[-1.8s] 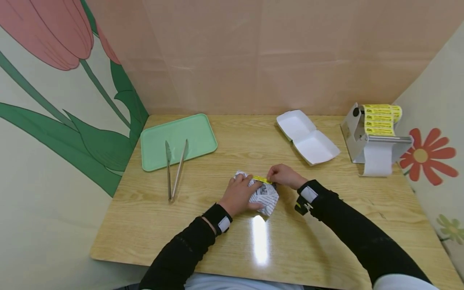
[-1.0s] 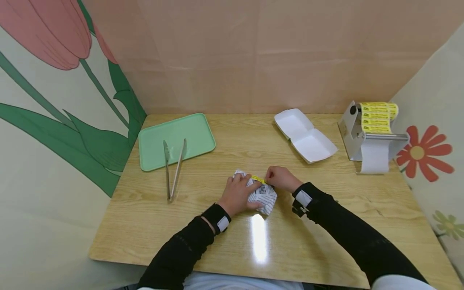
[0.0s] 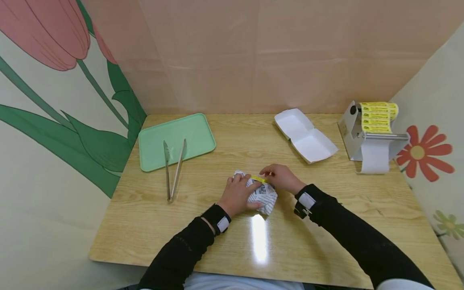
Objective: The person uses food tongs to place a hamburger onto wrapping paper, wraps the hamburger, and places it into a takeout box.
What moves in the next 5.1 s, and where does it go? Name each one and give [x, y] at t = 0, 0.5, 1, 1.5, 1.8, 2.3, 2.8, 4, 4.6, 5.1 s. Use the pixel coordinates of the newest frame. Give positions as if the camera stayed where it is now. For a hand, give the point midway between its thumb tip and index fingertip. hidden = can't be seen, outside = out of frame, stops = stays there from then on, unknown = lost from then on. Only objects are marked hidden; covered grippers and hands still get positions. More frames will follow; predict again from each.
hamburger wrapped in newsprint-pattern paper: [258, 194] [259, 195] [257, 196] [257, 199] [257, 199] [254, 194] [248, 187] [251, 188] [242, 193] [231, 196]
white clamshell takeout box with green printed lid: [305, 137] [305, 137] [305, 137] [305, 137] [305, 137] [305, 137] [305, 137] [304, 141] [282, 156] [264, 163]
yellow sticker label: [259, 179] [257, 180] [258, 181] [257, 183] [257, 184] [260, 183] [257, 197] [256, 198] [244, 204] [232, 206]
left hand: [274, 194] [274, 193] [269, 192] [264, 199] [265, 199] [263, 194] [259, 187] [261, 193] [248, 200] [238, 201]
right hand: [277, 178] [278, 183] [274, 190] [274, 200] [274, 200] [271, 198] [268, 210] [315, 167] [284, 181] [266, 188]

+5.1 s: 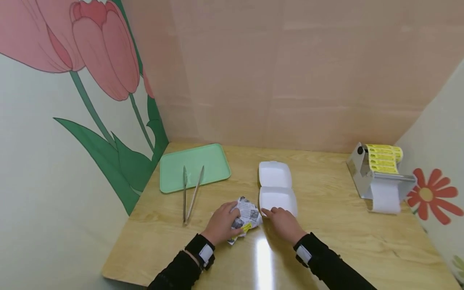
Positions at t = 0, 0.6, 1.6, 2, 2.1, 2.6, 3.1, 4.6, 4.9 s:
hamburger wrapped in newsprint-pattern paper: [245, 218] [240, 217] [235, 218] [235, 218] [235, 218] [234, 220] [234, 220] [269, 197] [274, 198]
yellow sticker label: [246, 229] [241, 227] [237, 229] [237, 229] [237, 229] [235, 231] [235, 230] [269, 209] [274, 211]
left hand: [252, 225] [248, 218] [245, 220] [244, 220] [244, 219] [244, 221] [244, 221] [276, 199] [281, 200]
right hand: [279, 214] [264, 214] [251, 216] [251, 216] [251, 215] [251, 214] [251, 218] [286, 199] [292, 201]

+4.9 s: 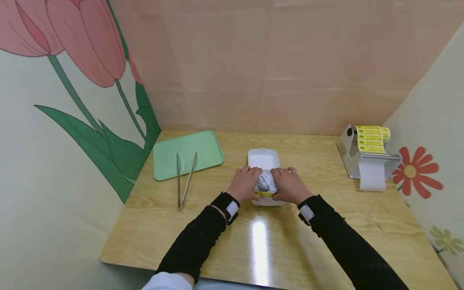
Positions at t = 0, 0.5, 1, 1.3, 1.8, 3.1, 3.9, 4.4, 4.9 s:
hamburger wrapped in newsprint-pattern paper: [266, 182] [267, 189] [266, 192] [267, 192] [265, 196] [268, 198] [267, 198] [266, 201] [264, 207]
white clamshell takeout box with green printed lid: [265, 173] [265, 173] [267, 178] [267, 179] [265, 181] [265, 181] [267, 189] [266, 192] [265, 193]
yellow sticker label: [266, 194] [267, 199] [266, 202] [266, 202] [265, 207] [267, 208] [264, 207] stops
left hand: [273, 184] [275, 189] [275, 192] [275, 193] [273, 198] [275, 196] [268, 194] [262, 196] [261, 192]
right hand: [284, 185] [284, 191] [284, 195] [284, 195] [281, 199] [291, 170] [288, 173] [287, 183] [284, 194]

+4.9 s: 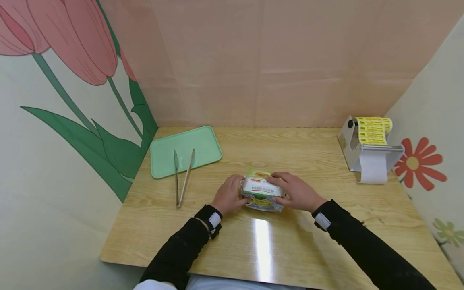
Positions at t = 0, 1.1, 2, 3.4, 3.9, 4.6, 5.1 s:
left hand: [259, 189] [266, 195] [269, 198] [270, 194] stops
right hand: [282, 190] [283, 203] [280, 203] [277, 199] [275, 195] [273, 196] [273, 199]

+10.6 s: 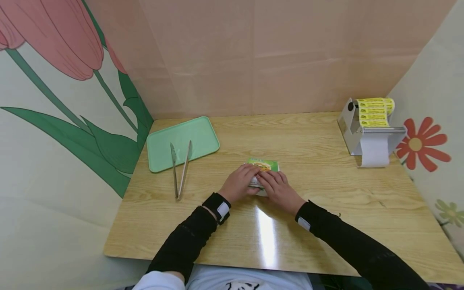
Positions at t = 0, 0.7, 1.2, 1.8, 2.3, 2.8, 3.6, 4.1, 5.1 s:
left hand: [272, 180] [271, 181] [264, 176] stops

